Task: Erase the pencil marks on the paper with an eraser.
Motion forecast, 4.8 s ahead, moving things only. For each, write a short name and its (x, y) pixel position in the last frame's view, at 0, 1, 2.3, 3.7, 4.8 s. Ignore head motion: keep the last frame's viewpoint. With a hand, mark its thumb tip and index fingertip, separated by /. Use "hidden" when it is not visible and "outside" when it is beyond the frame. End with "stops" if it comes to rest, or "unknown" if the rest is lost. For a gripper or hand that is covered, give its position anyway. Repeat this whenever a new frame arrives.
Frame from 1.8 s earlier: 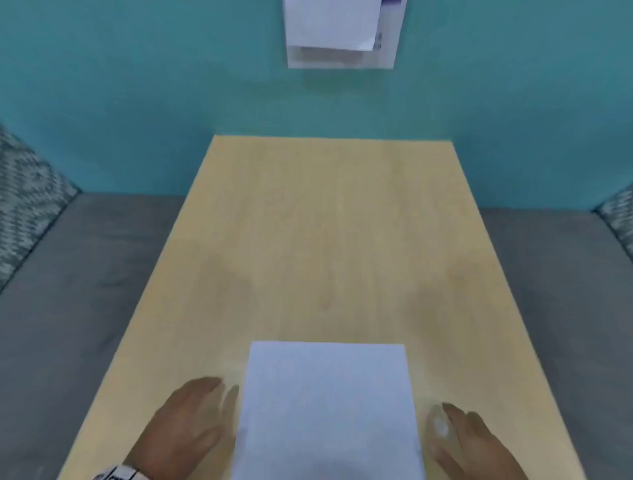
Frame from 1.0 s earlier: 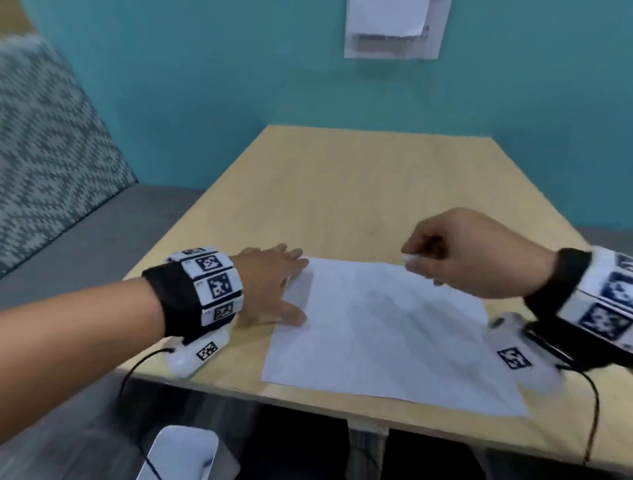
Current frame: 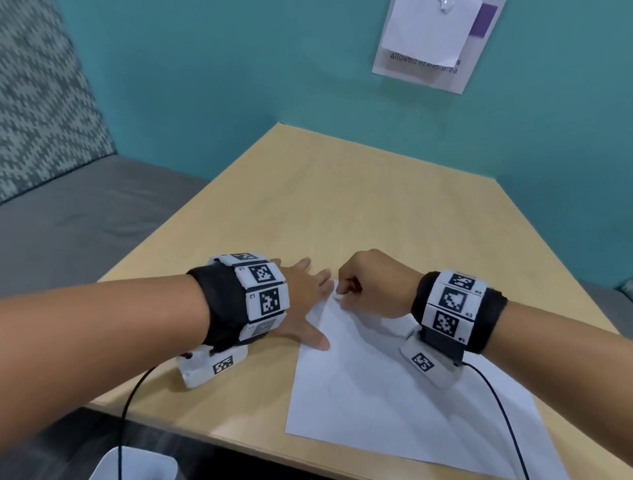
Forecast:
small white eraser: (338, 297) (334, 306) (355, 295) (366, 294) (356, 324)
left hand: (326, 344)/(329, 283) (325, 346)/(336, 286) (336, 347)/(349, 283) (331, 354)/(347, 281) (341, 361)/(362, 287)
right hand: (344, 296)/(350, 297) (341, 305)/(347, 307) (357, 299)/(361, 298) (368, 296)/(371, 297) (363, 323)/(370, 323)

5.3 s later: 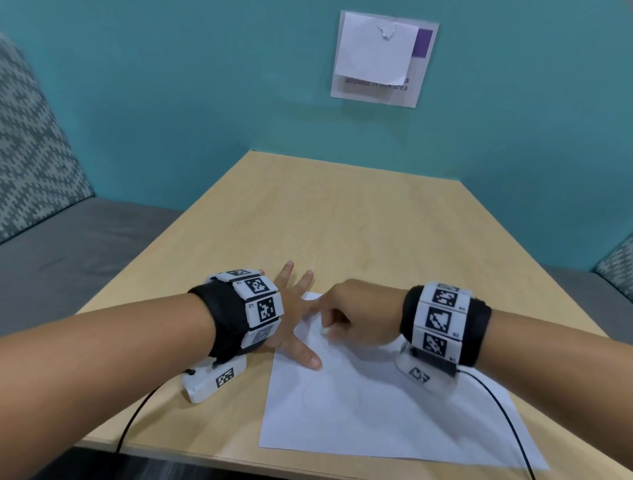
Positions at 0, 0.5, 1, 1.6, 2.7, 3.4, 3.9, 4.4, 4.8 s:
white sheet of paper: (381, 374) (381, 374) (381, 374) (381, 374) (384, 363) (382, 360) (387, 354) stops
small white eraser: (325, 332) (337, 312) (341, 314) (345, 314) (332, 330) (307, 347) (317, 324) (325, 337) (334, 327)
left hand: (316, 367)/(335, 298) (317, 369)/(333, 293) (315, 366)/(331, 292) (315, 367)/(330, 292) (320, 363)/(330, 291) (296, 392)/(317, 321) (297, 388)/(320, 306) (296, 387)/(316, 305) (296, 386)/(314, 302)
right hand: (332, 329)/(340, 330) (340, 312)/(344, 312) (343, 315)/(349, 314) (350, 314)/(355, 314) (335, 328)/(345, 330) (313, 345)/(322, 343) (320, 323)/(326, 323) (332, 334)/(339, 331) (338, 328)/(345, 327)

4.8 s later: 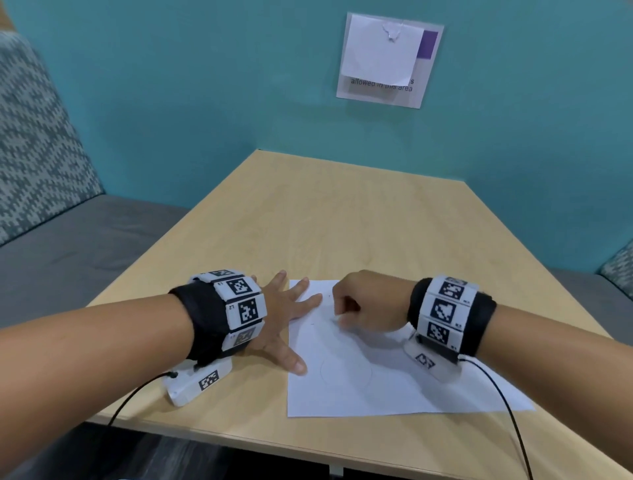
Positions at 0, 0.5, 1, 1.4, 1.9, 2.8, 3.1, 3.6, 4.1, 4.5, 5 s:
small white eraser: (337, 319) (331, 341) (331, 337) (344, 317) (335, 349) (346, 347) (348, 346) (355, 328) (355, 327) (336, 346) (325, 375)
left hand: (301, 374)/(319, 295) (299, 375)/(318, 295) (300, 372)/(318, 293) (317, 377)/(339, 298) (323, 381)/(349, 309) (321, 383)/(344, 299) (321, 382)/(343, 299) (321, 380)/(343, 298) (318, 391)/(340, 308) (314, 400)/(342, 315) (313, 399)/(341, 328)
right hand: (341, 319)/(348, 318) (338, 338)/(344, 336) (339, 335)/(347, 332) (348, 319)/(354, 316) (341, 349)/(347, 347) (353, 346)/(359, 343) (354, 346)/(360, 343) (358, 330)/(367, 328) (356, 325)/(360, 323) (341, 342)/(342, 343) (330, 370)/(339, 368)

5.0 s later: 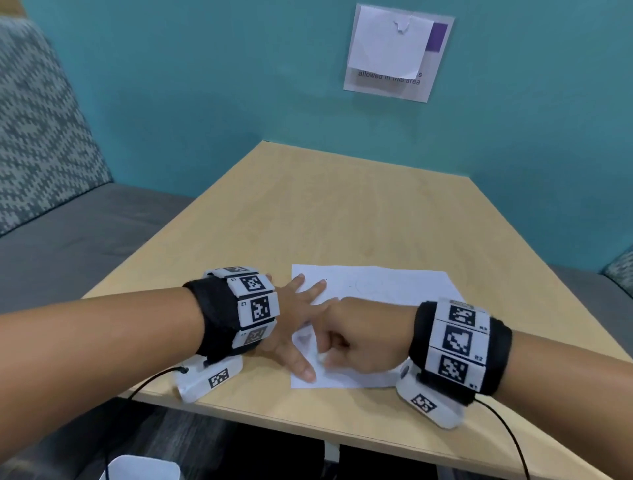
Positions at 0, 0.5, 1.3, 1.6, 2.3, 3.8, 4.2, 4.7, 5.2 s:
small white eraser: (322, 357) (342, 339) (348, 339) (346, 349) (360, 329) (363, 332) (356, 350) (369, 331) (368, 329)
left hand: (310, 379)/(339, 314) (311, 378)/(336, 296) (309, 375)/(334, 294) (309, 376)/(334, 294) (329, 377)/(364, 307) (329, 379)/(361, 303) (328, 380)/(361, 303) (340, 372)/(365, 305) (344, 369)/(373, 312)
right hand: (327, 353)/(336, 351) (345, 337)/(354, 333) (353, 337)/(361, 334) (351, 345)/(359, 342) (361, 329)/(363, 327) (365, 331)/(368, 329) (359, 347)/(366, 347) (372, 330)/(374, 327) (371, 332)/(374, 331)

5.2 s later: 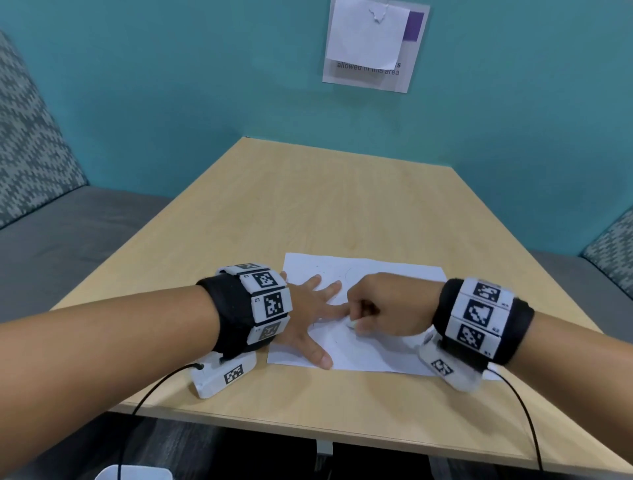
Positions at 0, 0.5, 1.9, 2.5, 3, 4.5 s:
white sheet of paper: (373, 313) (371, 313) (363, 334) (346, 356) stops
small white eraser: (352, 324) (354, 325) (381, 305) (345, 291) (329, 300) (332, 298)
left hand: (330, 365)/(358, 307) (330, 366)/(358, 305) (310, 394)/(340, 318) (322, 361)/(334, 288) (321, 343)/(333, 282) (320, 344)/(329, 278)
right hand: (356, 327)/(359, 325) (356, 325)/(358, 324) (383, 306)/(389, 307) (347, 289)/(351, 290) (331, 297)/(338, 297) (333, 303)/(337, 302)

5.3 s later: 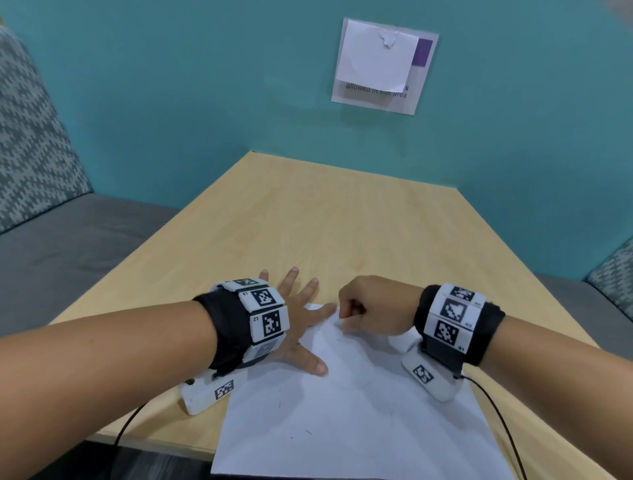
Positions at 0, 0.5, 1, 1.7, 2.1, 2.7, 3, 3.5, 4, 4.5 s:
small white eraser: (339, 323) (352, 328) (348, 345) (355, 324) (341, 350) (345, 343) (329, 371) (331, 340) (333, 335) (337, 368)
left hand: (325, 372)/(335, 302) (324, 374)/(333, 303) (334, 378)/(359, 311) (334, 378)/(357, 308) (333, 377)/(355, 312) (331, 380)/(346, 309) (320, 395)/(339, 313) stops
right hand: (341, 323)/(347, 320) (354, 328)/(359, 324) (350, 345)/(356, 342) (357, 327)/(364, 327) (347, 351)/(354, 345) (350, 344)/(355, 342) (335, 367)/(340, 363) (334, 340)/(339, 337) (338, 338)/(343, 334) (341, 368)/(349, 363)

